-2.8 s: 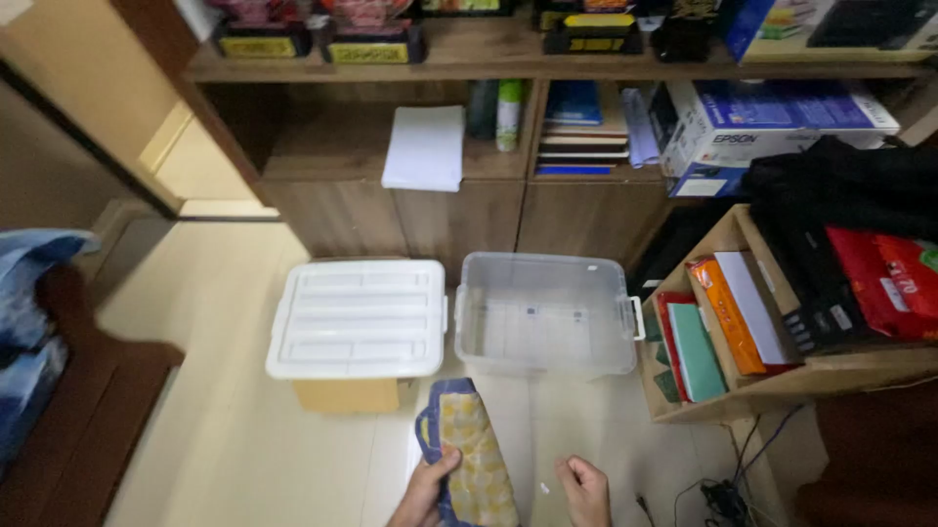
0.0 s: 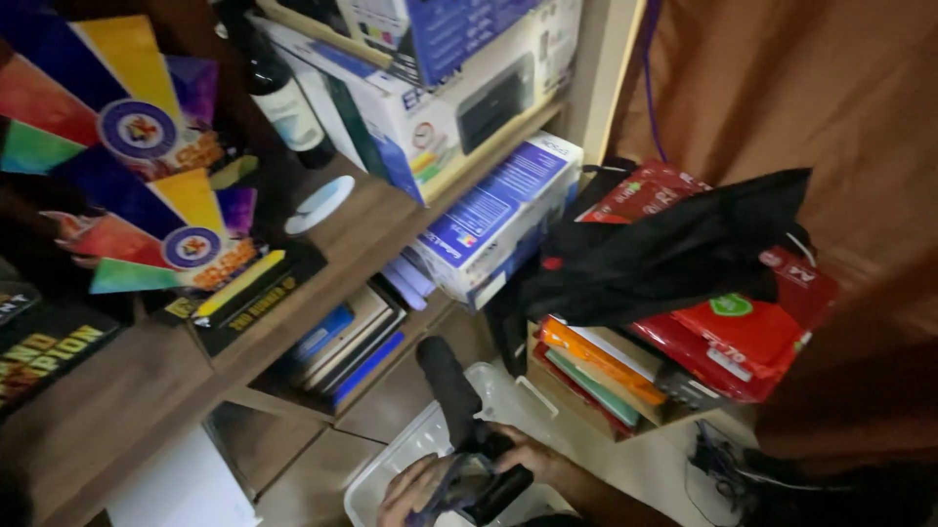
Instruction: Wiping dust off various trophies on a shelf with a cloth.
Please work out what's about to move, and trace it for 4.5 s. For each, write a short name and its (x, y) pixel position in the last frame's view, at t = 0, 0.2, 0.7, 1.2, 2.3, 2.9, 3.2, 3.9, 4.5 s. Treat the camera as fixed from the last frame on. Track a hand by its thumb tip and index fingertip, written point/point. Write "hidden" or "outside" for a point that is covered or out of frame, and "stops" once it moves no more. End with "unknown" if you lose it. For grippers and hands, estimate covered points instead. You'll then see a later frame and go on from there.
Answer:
yellow cloth with blue trim: (451, 490) (496, 492) (528, 508) outside outside outside outside outside outside
black and bronze figure trophy: (466, 417) (490, 409) (518, 410) (509, 507) outside outside outside outside outside
left hand: (442, 497)/(446, 464) (488, 504)/(491, 470) outside/(522, 493) outside outside outside outside outside outside
right hand: (501, 466)/(477, 438) (520, 449)/(489, 445) (548, 480)/(526, 492) (552, 524)/outside outside outside outside outside outside

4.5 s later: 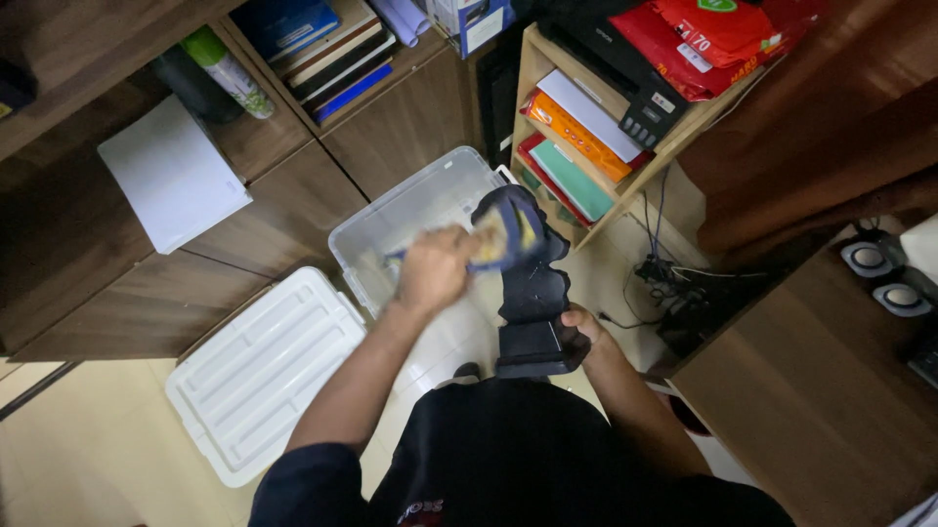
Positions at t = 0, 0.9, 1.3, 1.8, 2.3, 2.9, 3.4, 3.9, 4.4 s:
yellow cloth with blue trim: (498, 239) (562, 307) (522, 308) (555, 282) (570, 268) (580, 272) (497, 190) (446, 245) (444, 273)
black and bronze figure trophy: (531, 285) (528, 250) (554, 249) (538, 264) (562, 302) (570, 306) (533, 278) (491, 245) (490, 236)
left hand: (472, 258)/(485, 236) (523, 308)/(550, 291) (495, 322)/(522, 301) (517, 289)/(543, 267) (539, 255)/(549, 248) (544, 254)/(562, 249) (472, 200)/(492, 177) (425, 243)/(441, 213) (419, 269)/(439, 251)
right hand: (565, 316)/(528, 303) (577, 305)/(536, 292) (581, 293)/(556, 286) (549, 315)/(544, 285) (565, 331)/(562, 293) (571, 329)/(564, 299) (559, 316)/(534, 290) (515, 291)/(484, 261) (508, 288)/(483, 261)

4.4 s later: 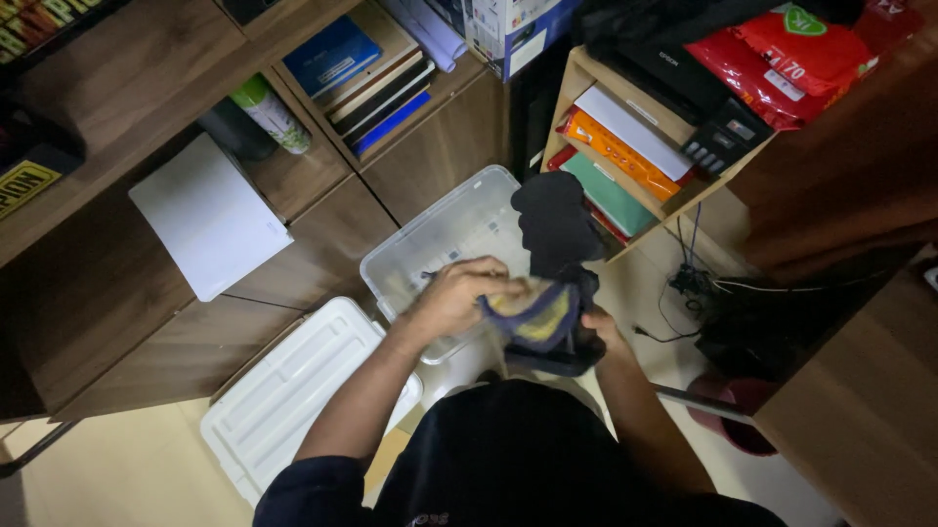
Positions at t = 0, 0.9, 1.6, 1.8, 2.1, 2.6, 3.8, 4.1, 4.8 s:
yellow cloth with blue trim: (531, 312) (643, 327) (662, 322) (648, 333) (645, 285) (601, 307) (518, 283) (537, 302) (563, 271)
black and bronze figure trophy: (558, 263) (617, 242) (647, 244) (652, 234) (681, 225) (640, 244) (589, 239) (590, 226) (669, 230)
left hand: (502, 307)/(526, 290) (616, 310)/(632, 304) (636, 326)/(660, 299) (628, 335)/(643, 305) (627, 303)/(628, 268) (596, 323)/(609, 291) (509, 300)/(517, 275) (566, 315)/(576, 300) (572, 291)/(565, 263)
right hand: (583, 317)/(551, 289) (610, 278)/(604, 237) (660, 278)/(635, 256) (674, 284)/(663, 287) (687, 256)/(640, 243) (640, 249)/(574, 260) (614, 261)/(574, 250) (599, 263)/(576, 266) (654, 282)/(650, 241)

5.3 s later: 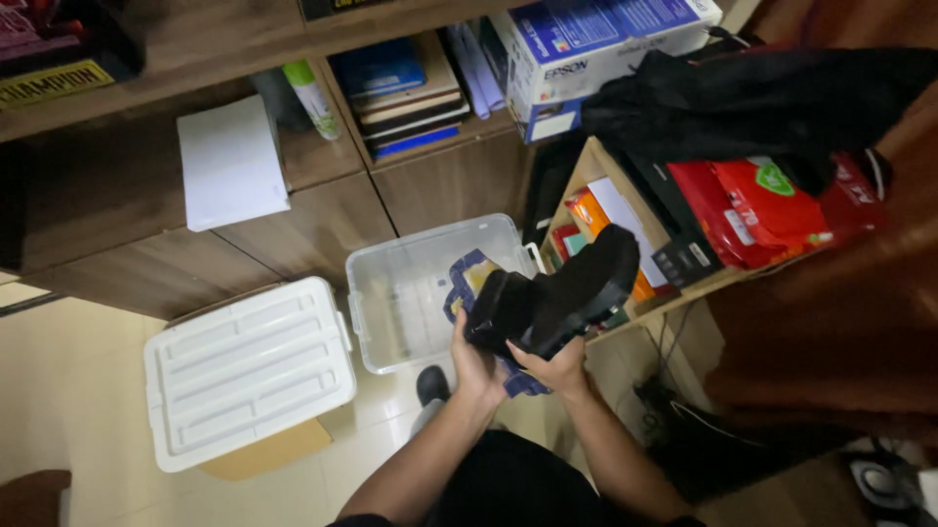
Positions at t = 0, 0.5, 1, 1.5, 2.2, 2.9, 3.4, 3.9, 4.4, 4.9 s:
yellow cloth with blue trim: (472, 287) (429, 187) (385, 83) (378, 60) (326, 46) (325, 56) (319, 88) (378, 212) (443, 291) (414, 322)
black and bronze figure trophy: (554, 297) (492, 224) outside outside outside stops
multicolored fan-shaped SK Cup 2025 trophy: (352, 7) (352, 7) (352, 7) (352, 7) (352, 7) outside outside (383, 144) (475, 249) (437, 274)
left hand: (463, 307)/(506, 291) (409, 198)/(442, 192) (347, 33)/(376, 53) (371, 40)/(374, 42) (322, 40)/(320, 37) (319, 42)/(308, 25) (313, 85)/(300, 41) (378, 190)/(386, 182) (445, 269)/(452, 263) (410, 303)/(415, 293)
right hand: (510, 343)/(531, 305) (446, 252)/(483, 192) (446, 33)/outside outside (422, 5)/outside (380, 40)/outside (400, 119)/(414, 78) (422, 259)/(435, 224) (491, 343)/(507, 304) (465, 372)/(476, 335)

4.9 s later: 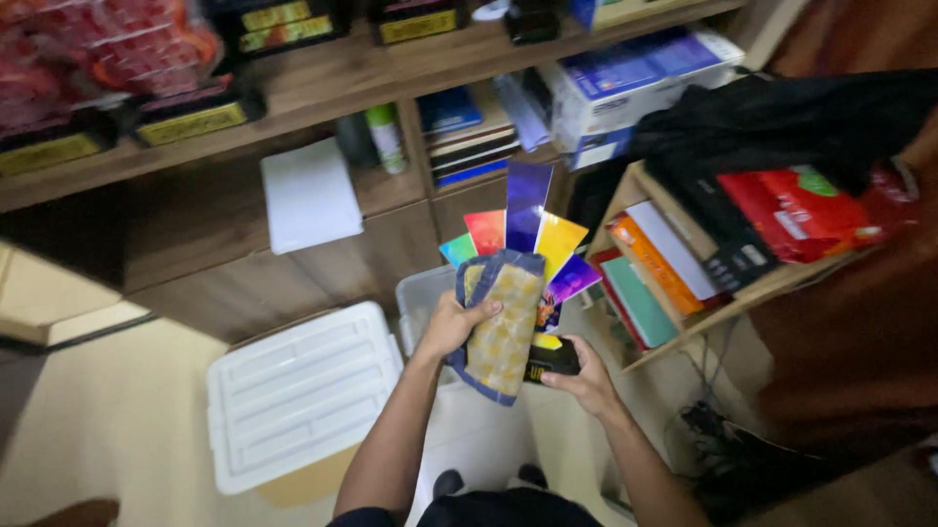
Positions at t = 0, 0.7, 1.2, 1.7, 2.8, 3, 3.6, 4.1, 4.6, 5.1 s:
yellow cloth with blue trim: (500, 324) (444, 327) (502, 307) (555, 336) (396, 338) (386, 335) (397, 335) (345, 311) (348, 296) (371, 299)
multicolored fan-shaped SK Cup 2025 trophy: (531, 275) (435, 254) (545, 244) (511, 253) (417, 274) (416, 268) (442, 249) (431, 256) (410, 292) (443, 308)
left hand: (497, 305)/(500, 297) (438, 331)/(454, 320) (495, 313)/(522, 303) (546, 350)/(573, 332) (388, 348)/(402, 321) (380, 342)/(393, 318) (407, 350)/(418, 334) (345, 308)/(363, 297) (373, 294)/(375, 288) (393, 302)/(391, 295)
right hand: (542, 376)/(549, 342) (481, 347)/(493, 315) (576, 343)/(592, 312) (556, 343)/(569, 311) (472, 358)/(481, 327) (469, 355)/(478, 325) (487, 331)/(485, 317) (454, 355)/(471, 325) (437, 381)/(465, 337) (480, 348)/(464, 347)

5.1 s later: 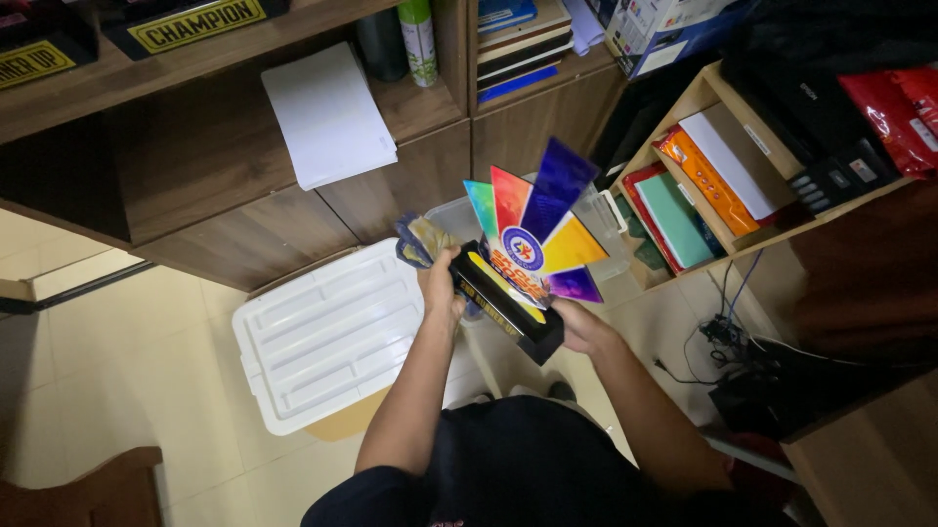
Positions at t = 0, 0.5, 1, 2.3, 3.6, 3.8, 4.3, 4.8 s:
yellow cloth with blue trim: (427, 246) (423, 242) (535, 263) (576, 209) (628, 242) (599, 225) (636, 259) (541, 233)
multicolored fan-shaped SK Cup 2025 trophy: (522, 250) (539, 241) (601, 181) (586, 223) (664, 196) (657, 213) (646, 220) (633, 241)
left hand: (454, 247)/(446, 241) (436, 240)/(437, 236) (528, 281)/(530, 246) (565, 206)/(601, 190) (635, 262)/(667, 264) (609, 238)/(632, 238) (645, 278)/(664, 279) (530, 228)/(529, 226)
right hand: (541, 292)/(521, 292) (538, 280)/(509, 287) (561, 244)/(537, 241) (562, 275)/(535, 283) (634, 251)/(610, 249) (639, 257)/(614, 260) (636, 270)/(616, 269) (623, 284)/(606, 281)

